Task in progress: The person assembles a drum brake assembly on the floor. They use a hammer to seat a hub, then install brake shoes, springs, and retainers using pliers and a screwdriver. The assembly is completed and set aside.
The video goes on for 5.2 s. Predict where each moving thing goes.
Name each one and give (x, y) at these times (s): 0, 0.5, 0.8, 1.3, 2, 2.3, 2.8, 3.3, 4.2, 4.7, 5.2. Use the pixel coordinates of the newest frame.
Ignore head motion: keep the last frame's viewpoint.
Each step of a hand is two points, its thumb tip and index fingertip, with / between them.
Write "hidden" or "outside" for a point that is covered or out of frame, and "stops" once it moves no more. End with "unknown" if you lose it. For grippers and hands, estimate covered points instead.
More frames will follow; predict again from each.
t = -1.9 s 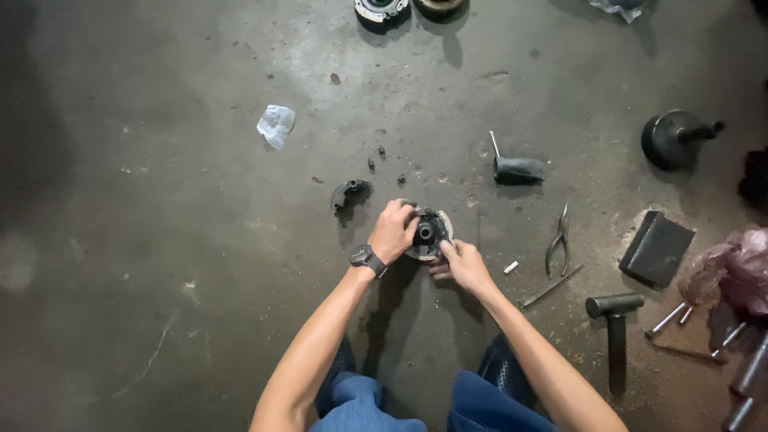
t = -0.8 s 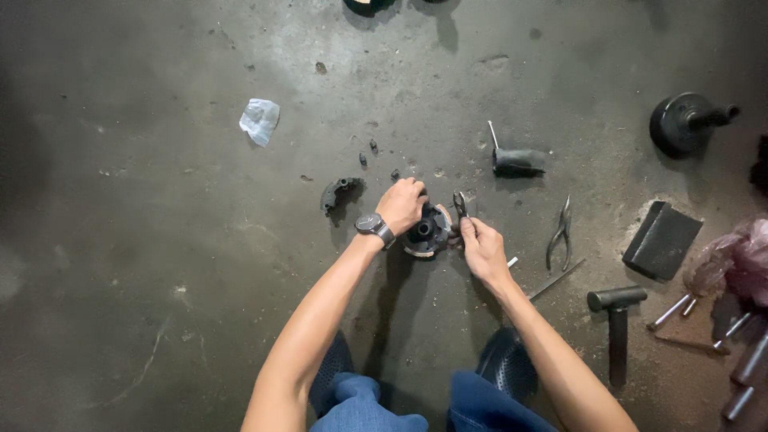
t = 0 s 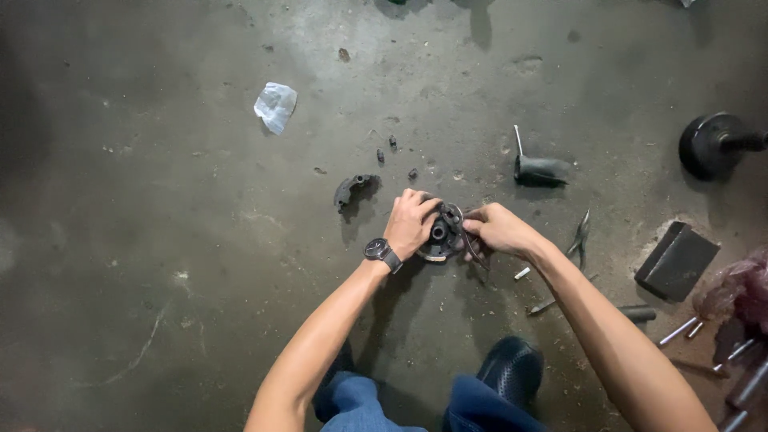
round brake shoe assembly: (438, 233) (438, 229) (438, 229) (435, 232) (435, 232) (435, 231) (438, 233) (442, 226) (439, 225) (434, 209) (433, 207)
dark combination pliers: (469, 238) (468, 225) (465, 213) (463, 217) (461, 216) (460, 215) (465, 216) (473, 181) (457, 198) (491, 174) (458, 208)
small dark spring: (380, 156) (380, 156) (380, 156) (380, 156) (380, 156) (380, 156) (380, 156) (380, 156) (380, 156) (394, 177) (406, 197)
left hand: (436, 215)/(441, 203) (435, 211)/(436, 197) (435, 212)/(436, 200) (435, 214)/(439, 203) (434, 215)/(438, 205) (435, 214)/(439, 204) (435, 218)/(437, 203) (438, 255)/(427, 202) (436, 256)/(428, 200) (375, 144)/(372, 138) (407, 206)/(411, 192)
right hand: (465, 222)/(456, 227) (465, 211)/(463, 218) (464, 208)/(469, 215) (462, 214)/(467, 218) (458, 214)/(465, 227) (456, 213)/(471, 230) (464, 211)/(482, 223) (471, 182)/(467, 195) (457, 206)/(465, 216) (480, 181)/(475, 184) (454, 211)/(453, 215)

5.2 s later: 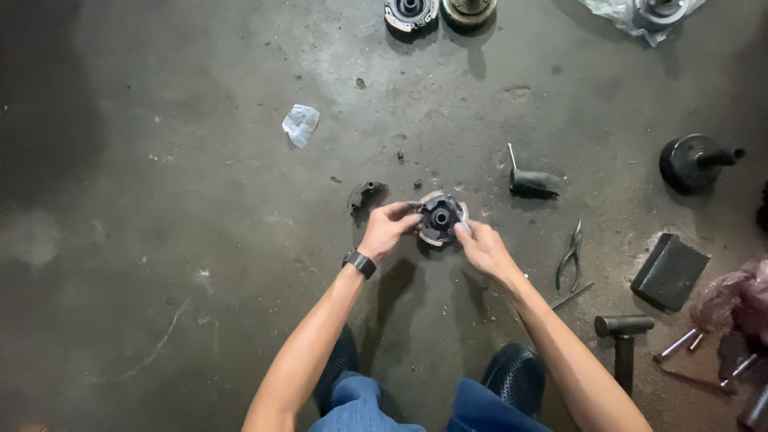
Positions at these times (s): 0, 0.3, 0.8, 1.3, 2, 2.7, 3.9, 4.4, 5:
dark combination pliers: (464, 221) (444, 243) (438, 249) (437, 262) (489, 230) (463, 249) (492, 226) (480, 222) (479, 236)
small dark spring: (415, 209) (419, 216) (423, 235) (424, 247) (431, 235) (435, 237) hidden hidden (427, 238)
left hand: (416, 217)/(420, 205) (418, 226)/(421, 215) (420, 246)/(428, 234) (423, 257)/(432, 244) (427, 238)/(427, 234) (436, 244)/(436, 236) (435, 244)/(440, 231) (440, 242)/(438, 232) (425, 237)/(422, 235)
right hand: (460, 223)/(460, 227) (443, 250)/(445, 263) (436, 259)/(437, 264) (430, 273)/(432, 270) (483, 237)/(467, 244) (457, 252)/(446, 259) (482, 232)/(480, 239) (481, 225)/(488, 214) (471, 244)/(466, 247)

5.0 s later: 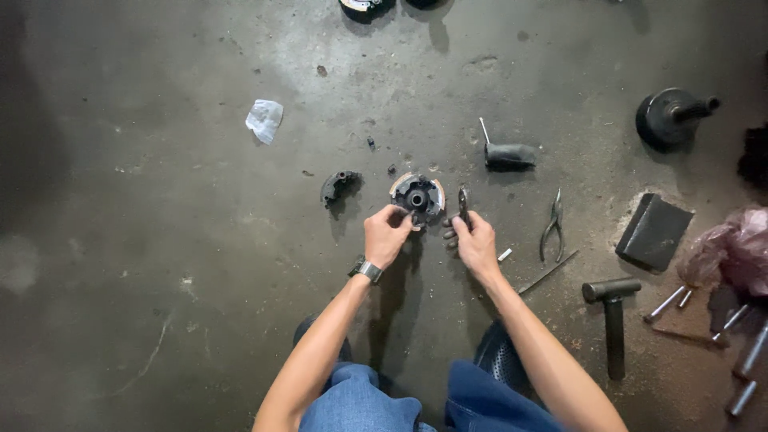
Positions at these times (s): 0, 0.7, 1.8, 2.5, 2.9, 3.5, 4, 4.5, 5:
round brake shoe assembly: (416, 199) (418, 198) (422, 198) (419, 197) (419, 196) (419, 196) (419, 196) (414, 204) (413, 184)
dark combination pliers: (463, 209) (446, 225) (450, 190) (447, 206) (421, 222) (421, 228) (421, 234) (451, 197) (458, 208)
small dark spring: (391, 169) (391, 169) (391, 169) (397, 159) (402, 199) (406, 213) (410, 219) (390, 225) (413, 199)
left hand: (409, 215)/(406, 213) (422, 218)/(420, 212) (406, 228)/(390, 214) (393, 164)/(396, 155) (396, 205)/(400, 194) (404, 224)/(411, 213) (406, 226)/(412, 217) (390, 227)/(389, 224) (417, 203)/(413, 198)
right hand: (456, 218)/(452, 222) (439, 233)/(436, 237) (447, 196)/(455, 199) (446, 209)/(438, 211) (419, 231)/(411, 231) (413, 237)/(421, 242) (417, 242)/(419, 251) (446, 206)/(453, 212) (453, 214)/(441, 220)

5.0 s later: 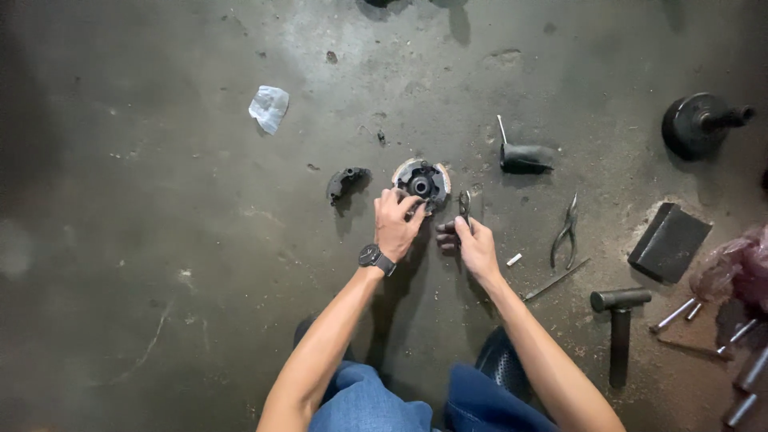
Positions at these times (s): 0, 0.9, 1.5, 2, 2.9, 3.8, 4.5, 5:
round brake shoe assembly: (421, 187) (419, 188) (419, 190) (419, 178) (419, 178) (411, 191) (419, 170) (419, 171)
dark combination pliers: (464, 212) (441, 215) (453, 207) (427, 224) (429, 230) (453, 200) (452, 208) (462, 180)
small dark spring: (380, 137) (380, 137) (387, 135) (415, 204) (417, 214) (385, 205) hidden hidden
left hand: (424, 206)/(420, 201) (424, 210)/(421, 202) (389, 144)/(380, 139) (408, 214)/(415, 201) (415, 226)/(424, 211) (387, 210)/(383, 206) (429, 189)/(424, 185) (429, 190)/(424, 186)
right hand: (460, 218)/(447, 224) (437, 218)/(443, 229) (447, 213)/(438, 215) (424, 231)/(412, 232) (421, 243)/(423, 238) (447, 209)/(445, 215) (448, 218)/(440, 225) (457, 188)/(458, 194)

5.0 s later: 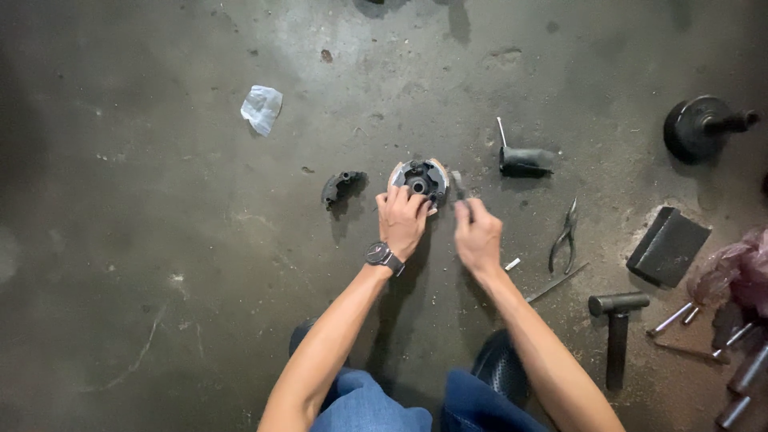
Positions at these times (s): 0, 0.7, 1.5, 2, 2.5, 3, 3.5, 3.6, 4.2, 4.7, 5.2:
round brake shoe assembly: (419, 187) (420, 218) (431, 214) (433, 216) (435, 219) (427, 217) (432, 222) (426, 225) (425, 211) (431, 220) (431, 216)
dark combination pliers: (462, 196) (538, 205) stops
thin black-handled screwdriver: (486, 221) (497, 210) (449, 195) (443, 226) (440, 229) (428, 212) (479, 196) (490, 203) (449, 194) (438, 229) (436, 221)
left hand: (428, 204)/(423, 199) (419, 242)/(409, 187) (415, 221)/(404, 198) (420, 217)/(411, 192) (423, 215)/(413, 205) (426, 217)/(417, 204) (428, 219)/(418, 192) (430, 254)/(444, 197) (430, 245)/(405, 211) (420, 221)/(409, 198) (419, 214)/(411, 202)
right hand: (457, 203)/(458, 208) (484, 216)/(500, 211) (450, 205)/(457, 200) (442, 232)/(446, 229) (440, 234)/(441, 228) (435, 223)/(439, 221) (482, 207)/(490, 205) (487, 207)/(500, 208) (453, 203)/(458, 202) (441, 235)/(442, 230) (437, 225)/(438, 224)

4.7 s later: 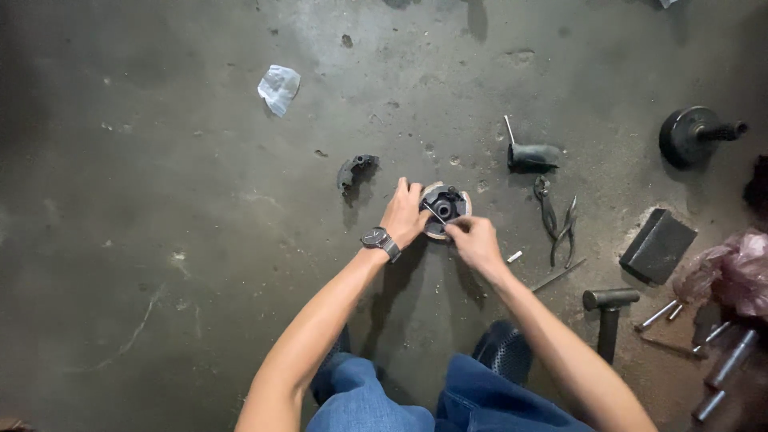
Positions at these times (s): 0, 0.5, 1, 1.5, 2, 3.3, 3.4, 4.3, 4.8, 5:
dark combination pliers: (546, 206) (546, 206) (546, 206) (546, 206) (546, 206) (546, 206) (546, 206) (546, 206) (547, 217) (526, 231)
thin black-handled screwdriver: (444, 223) (444, 215) (421, 194) (490, 222) (466, 185) (450, 214) (450, 209) (499, 204) (501, 236) hidden
left hand: (428, 214)/(420, 190) (428, 207)/(421, 194) (434, 209)/(426, 199) (434, 249)/(466, 190) (435, 239)/(415, 204) (433, 204)/(425, 187) (436, 205)/(429, 187) (437, 214)/(424, 197) (429, 247)/(424, 192) (434, 242)/(429, 181)
right hand: (447, 229)/(449, 225) (446, 219)/(446, 218) (438, 206)/(439, 200) (487, 221)/(491, 221) (464, 195)/(467, 192) (450, 213)/(448, 210) (452, 213)/(453, 211) (501, 217)/(511, 215) (538, 230)/(550, 231) (523, 238)/(525, 230)

